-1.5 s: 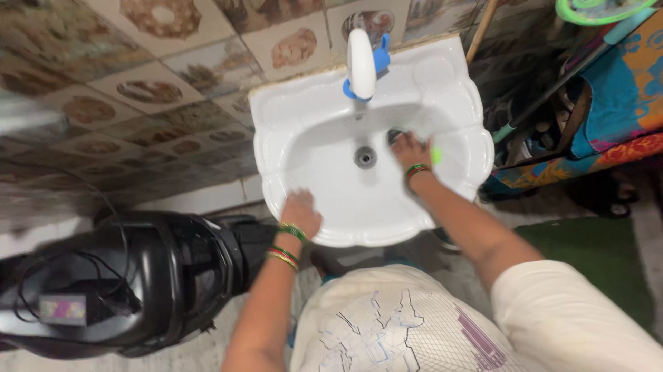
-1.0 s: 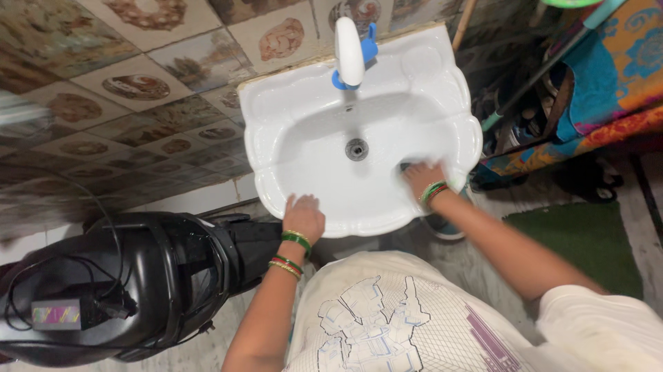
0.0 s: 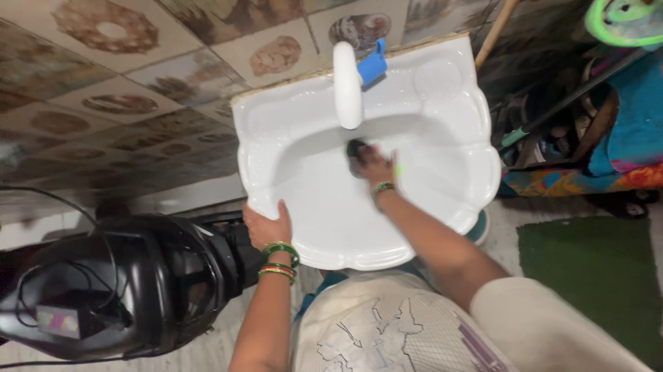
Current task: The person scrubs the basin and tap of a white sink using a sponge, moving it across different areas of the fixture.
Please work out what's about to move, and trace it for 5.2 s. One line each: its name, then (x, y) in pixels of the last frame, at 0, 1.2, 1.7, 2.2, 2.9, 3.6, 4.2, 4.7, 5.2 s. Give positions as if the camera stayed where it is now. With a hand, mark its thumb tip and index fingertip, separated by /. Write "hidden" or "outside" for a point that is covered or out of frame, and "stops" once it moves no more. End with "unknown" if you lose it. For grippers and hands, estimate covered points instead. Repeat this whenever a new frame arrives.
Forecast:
black and green scrubbing sponge: (367, 158) (396, 150) (402, 153) (396, 175) (349, 170) (312, 213) (359, 230) (413, 227) (478, 197)
left hand: (283, 203)/(245, 205) (277, 204)/(244, 195) (275, 204)/(244, 196) (271, 205)/(244, 196) (276, 208)/(259, 190) (280, 207)/(275, 186) (285, 210)/(284, 188) (286, 209)/(284, 188) (287, 209)/(280, 184)
right hand: (368, 183)/(355, 159) (369, 172)/(383, 149) (392, 177)/(397, 151) (397, 197)/(386, 172) (346, 198)/(339, 169) (323, 236)/(313, 208) (374, 251)/(357, 231) (423, 258)/(412, 232) (469, 226)/(474, 198)

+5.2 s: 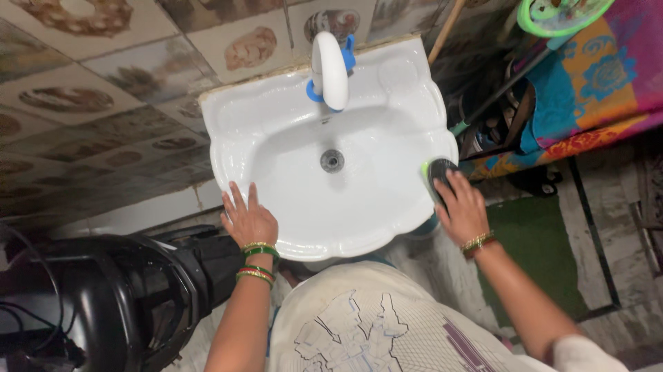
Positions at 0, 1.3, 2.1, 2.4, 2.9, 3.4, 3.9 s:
black and green scrubbing sponge: (441, 180) (346, 120) (247, 112) (249, 198) (242, 196) (242, 187) (272, 216)
left hand: (260, 209)/(251, 183) (257, 208)/(251, 188) (254, 209)/(232, 189) (261, 213)/(215, 198) (259, 212)/(213, 199) (261, 199)/(244, 196) (291, 234)/(238, 211)
right hand: (437, 207)/(438, 181) (337, 130)/(340, 109) (247, 140)/(235, 113) (266, 224)/(241, 203) (262, 212)/(235, 201) (266, 212)/(237, 195) (295, 228)/(269, 211)

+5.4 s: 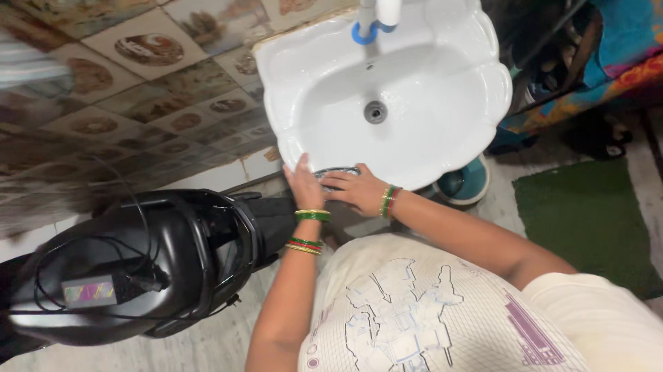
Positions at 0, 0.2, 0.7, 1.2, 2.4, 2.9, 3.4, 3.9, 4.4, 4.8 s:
black and green scrubbing sponge: (338, 176) (402, 168) (422, 153) (427, 133) (425, 99) (423, 98) (407, 116) (392, 153) (375, 169) (441, 169)
left hand: (307, 167)/(307, 155) (318, 164)/(313, 153) (332, 176)/(328, 158) (349, 173)/(342, 162) (308, 141)/(273, 130) (303, 139)/(285, 124) (300, 142)/(288, 124) (308, 149)/(300, 126) (319, 147)/(318, 127) (333, 152)/(331, 135)
right hand: (354, 204)/(326, 195) (420, 193)/(394, 179) (431, 176)/(415, 155) (417, 144)/(410, 134) (418, 126)/(412, 99) (415, 124)/(407, 97) (413, 142)/(397, 118) (395, 171)/(387, 155) (375, 188)/(372, 166) (441, 201)/(441, 179)

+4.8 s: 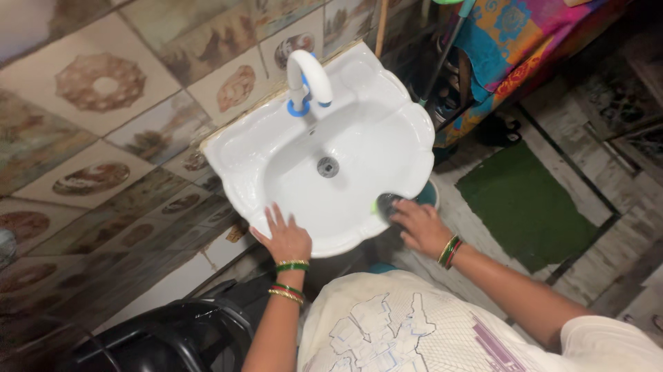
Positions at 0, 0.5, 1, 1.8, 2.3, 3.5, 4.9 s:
black and green scrubbing sponge: (394, 209) (390, 164) (393, 104) (419, 132) (333, 109) (268, 135) (294, 202)
left hand: (293, 228)/(285, 212) (396, 217)/(381, 194) (299, 239)/(284, 228) (274, 220)/(238, 234) (263, 206)/(218, 219) stops
right hand: (406, 236)/(397, 217) (400, 177)/(386, 162) (403, 127)/(390, 106) (426, 159)/(414, 128) (343, 137)/(322, 112) (269, 150)/(255, 130) (294, 218)/(283, 200)

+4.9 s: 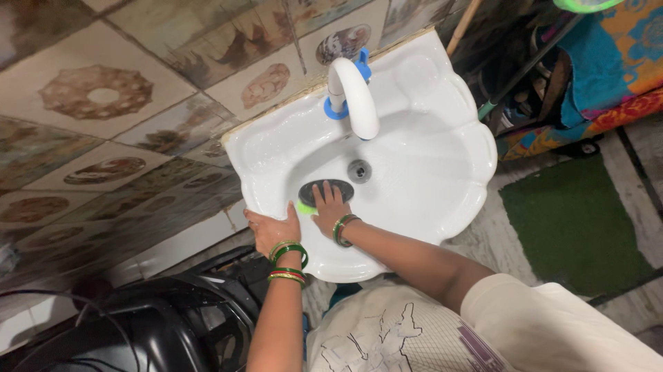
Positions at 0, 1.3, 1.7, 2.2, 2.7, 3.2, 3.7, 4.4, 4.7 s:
black and green scrubbing sponge: (324, 194) (403, 150) (397, 203) (377, 212) (366, 213) (360, 229) (372, 243) (483, 151) (441, 225)
left hand: (292, 206)/(242, 212) (290, 203)/(241, 208) (290, 205)/(241, 212) (290, 205)/(240, 211) (288, 204)/(239, 211) (281, 201)/(239, 211) (328, 226)/(310, 206) (344, 243)/(332, 237) (403, 267)/(391, 232)
right hand: (321, 212)/(313, 190) (395, 170)/(394, 149) (397, 209)/(388, 195) (387, 222)/(371, 203) (375, 221)/(362, 205) (380, 241)/(361, 224) (389, 263)/(373, 237) (475, 181)/(483, 151) (443, 246)/(440, 217)

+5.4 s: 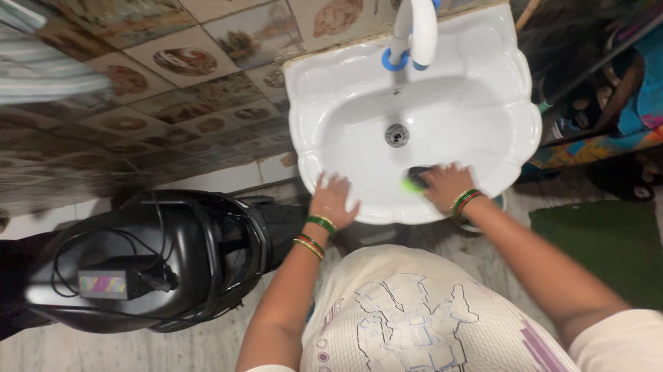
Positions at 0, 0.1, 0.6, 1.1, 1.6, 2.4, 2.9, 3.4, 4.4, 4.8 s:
black and green scrubbing sponge: (426, 180) (459, 153) (440, 127) (432, 134) (367, 138) (393, 173) (424, 2) outside (425, 38) outside
left hand: (358, 204)/(346, 183) (335, 187)/(325, 161) (323, 156)/(290, 158) (329, 150)/(288, 147) (329, 151)/(290, 150) (328, 149)/(287, 144) (327, 143)/(287, 137) (328, 145)/(286, 136) (421, 15)/outside (412, 11)/outside
right hand: (430, 193)/(428, 174) (457, 166)/(457, 147) (434, 148)/(434, 121) (423, 153)/(434, 124) (391, 118)/(392, 119) (389, 166)/(405, 159) (458, 14)/outside (456, 7)/outside (408, 79)/(420, 33) (389, 55)/(432, 13)

